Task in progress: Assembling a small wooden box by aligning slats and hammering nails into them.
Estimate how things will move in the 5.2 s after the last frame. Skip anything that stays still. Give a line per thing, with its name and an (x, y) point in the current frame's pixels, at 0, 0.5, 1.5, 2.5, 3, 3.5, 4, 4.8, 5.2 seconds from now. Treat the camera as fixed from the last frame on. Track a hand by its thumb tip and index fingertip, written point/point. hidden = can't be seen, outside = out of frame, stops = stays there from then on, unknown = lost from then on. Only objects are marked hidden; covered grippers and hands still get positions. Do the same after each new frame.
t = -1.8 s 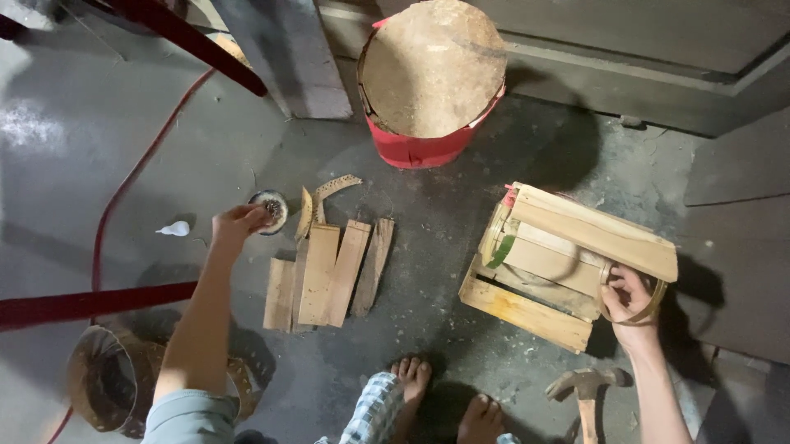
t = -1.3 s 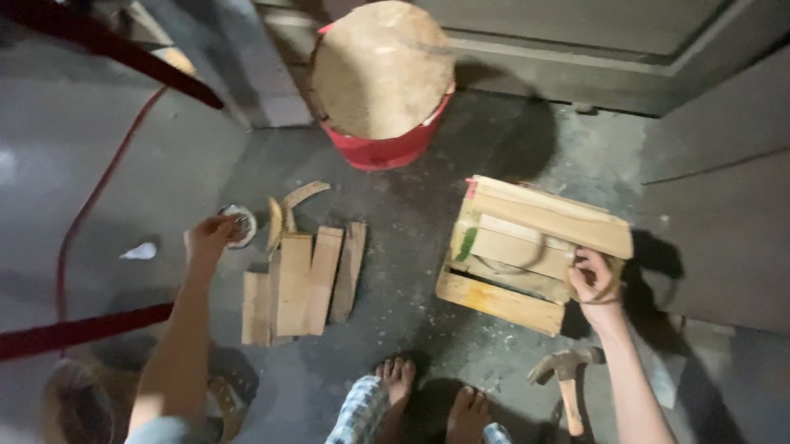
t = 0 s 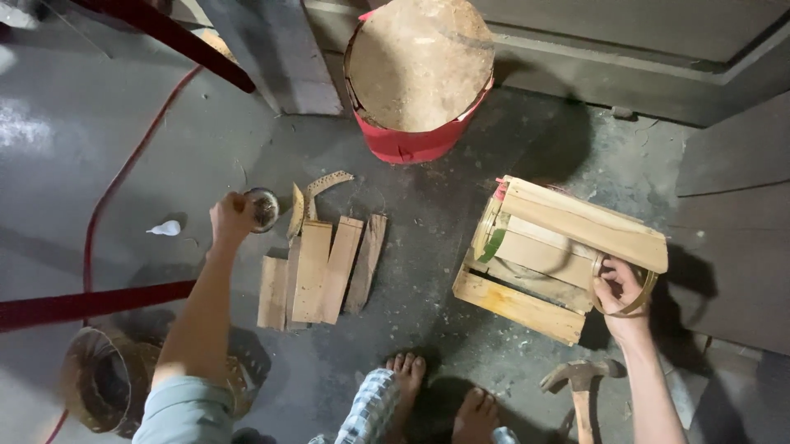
small metal nail: hidden hidden hidden (445, 248) (426, 246) (430, 257) hidden hidden hidden
left hand: (250, 202)/(245, 203) (270, 213)/(267, 204) (293, 210)/(300, 201) (434, 252)/(449, 229) (426, 253)/(451, 227) (418, 263)/(456, 230) (350, 217)/(363, 199) (226, 204)/(237, 184) (242, 194)/(235, 189)

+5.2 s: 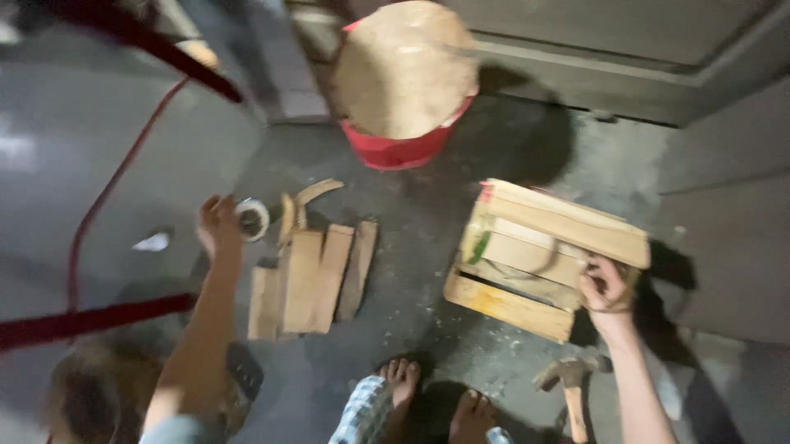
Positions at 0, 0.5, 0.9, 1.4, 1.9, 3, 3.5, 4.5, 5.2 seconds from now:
curved wooden slat assembly with hoops: (554, 241) (537, 234) (537, 234) (539, 233) (545, 229) (542, 231) (540, 234) (540, 240) (533, 248)
left hand: (228, 202)/(221, 197) (360, 231)/(368, 225) (460, 203)/(461, 206) (464, 223)/(464, 222) (477, 226)/(485, 219) (472, 225)/(479, 216) (477, 225)/(478, 205) (482, 224)/(483, 218) (473, 222)/(484, 217)
right hand: (581, 280)/(587, 263) (578, 272)/(588, 255) (578, 273)/(587, 256) (580, 272)/(589, 260) (584, 275)/(594, 248) (583, 248)/(586, 251) (584, 256)/(597, 248) (614, 246)/(606, 236) (590, 258)/(589, 243)

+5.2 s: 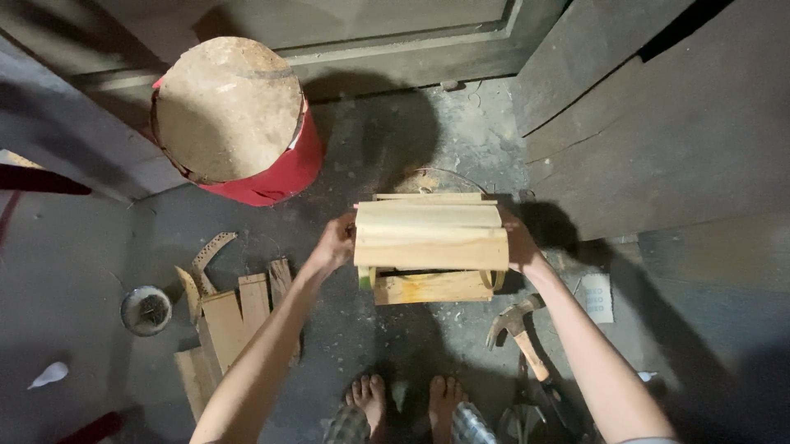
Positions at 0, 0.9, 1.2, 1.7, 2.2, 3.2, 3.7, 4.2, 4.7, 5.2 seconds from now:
curved wooden slat assembly with hoops: (431, 237) (433, 221) (434, 220) (433, 213) (431, 214) (430, 212) (432, 207) stops
left hand: (363, 237)/(372, 227) (362, 234)/(369, 230) (364, 237)/(369, 231) (369, 235)/(369, 228) (372, 225)/(369, 219) (378, 231)/(370, 233) (370, 228)/(367, 224) stops
right hand: (485, 225)/(481, 211) (487, 214)/(486, 211) (482, 223)/(485, 218) (475, 216)/(484, 217) (475, 218)/(484, 217) (489, 271)/(481, 247) (493, 263)/(486, 256) (496, 261)/(490, 256) (504, 254)/(489, 243) (485, 215)/(487, 202)

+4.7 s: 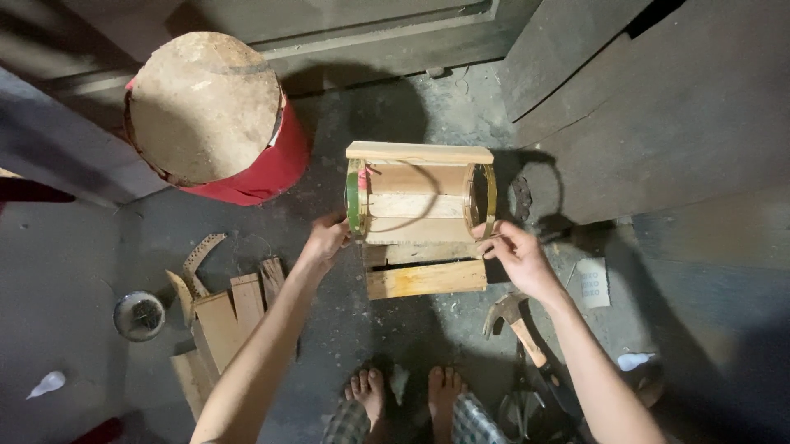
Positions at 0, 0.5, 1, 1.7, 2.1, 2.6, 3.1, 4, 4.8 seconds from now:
curved wooden slat assembly with hoops: (420, 194) (419, 192) (424, 206) (424, 207) (426, 203) (422, 212) (427, 218) (424, 215) (419, 198)
left hand: (356, 219)/(359, 218) (355, 215)/(355, 213) (359, 214)/(361, 213) (360, 190)/(362, 187) (361, 189)/(362, 185) (362, 188)/(363, 186) (365, 188)/(364, 184) (367, 192)/(368, 190) (365, 204)/(361, 203)
right hand: (492, 239)/(477, 228) (473, 202)/(475, 189) (471, 210)/(474, 204) (486, 181)/(477, 179) (488, 190)/(481, 187) (479, 208)/(477, 195) (481, 211)/(480, 192) (475, 212)/(476, 191) (461, 234)/(472, 220)

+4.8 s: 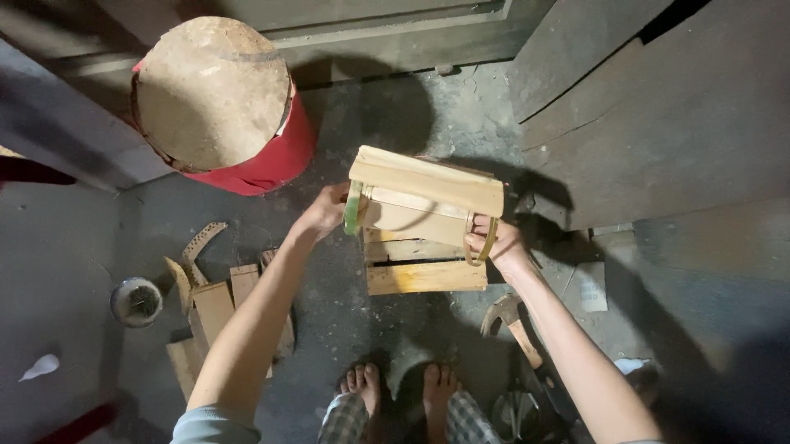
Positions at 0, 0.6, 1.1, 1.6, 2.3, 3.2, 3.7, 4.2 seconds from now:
curved wooden slat assembly with hoops: (425, 199) (426, 200) (422, 199) (424, 200) (420, 202) (401, 216) stops
left hand: (370, 204)/(366, 202) (362, 205)/(364, 196) (367, 208)/(362, 209) (369, 209)/(365, 215) (369, 211)/(364, 216) (349, 237)/(351, 250) (352, 238)/(349, 243) (361, 296)/(361, 296)
right hand: (465, 236)/(476, 222) (465, 241)/(472, 225) (465, 241)/(470, 224) (465, 240)/(468, 223) (520, 299)/(518, 288) (461, 240)/(463, 227) (463, 238)/(465, 226) (458, 244)/(459, 229)

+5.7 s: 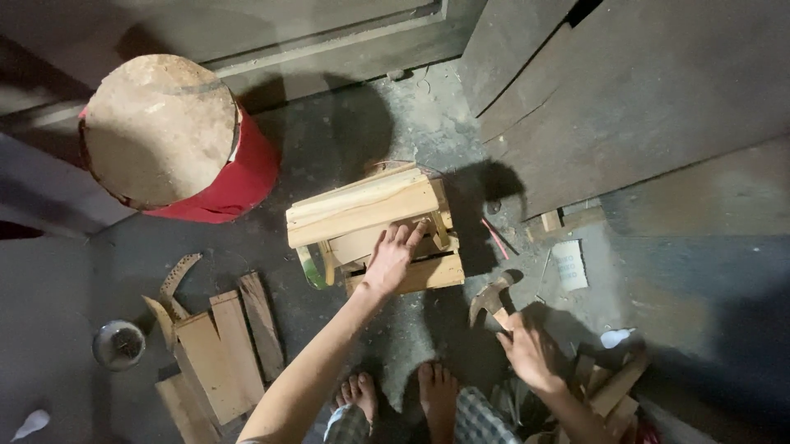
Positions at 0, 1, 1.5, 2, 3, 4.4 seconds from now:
claw hammer with wooden handle: (509, 323) (515, 240) (474, 237) (476, 243) (511, 325) (512, 330)
right hand: (502, 338)/(513, 324) (506, 251)/(503, 240) (460, 238)/(456, 228) (470, 247)/(457, 225) (509, 333)/(511, 304) (424, 226)/(427, 224)

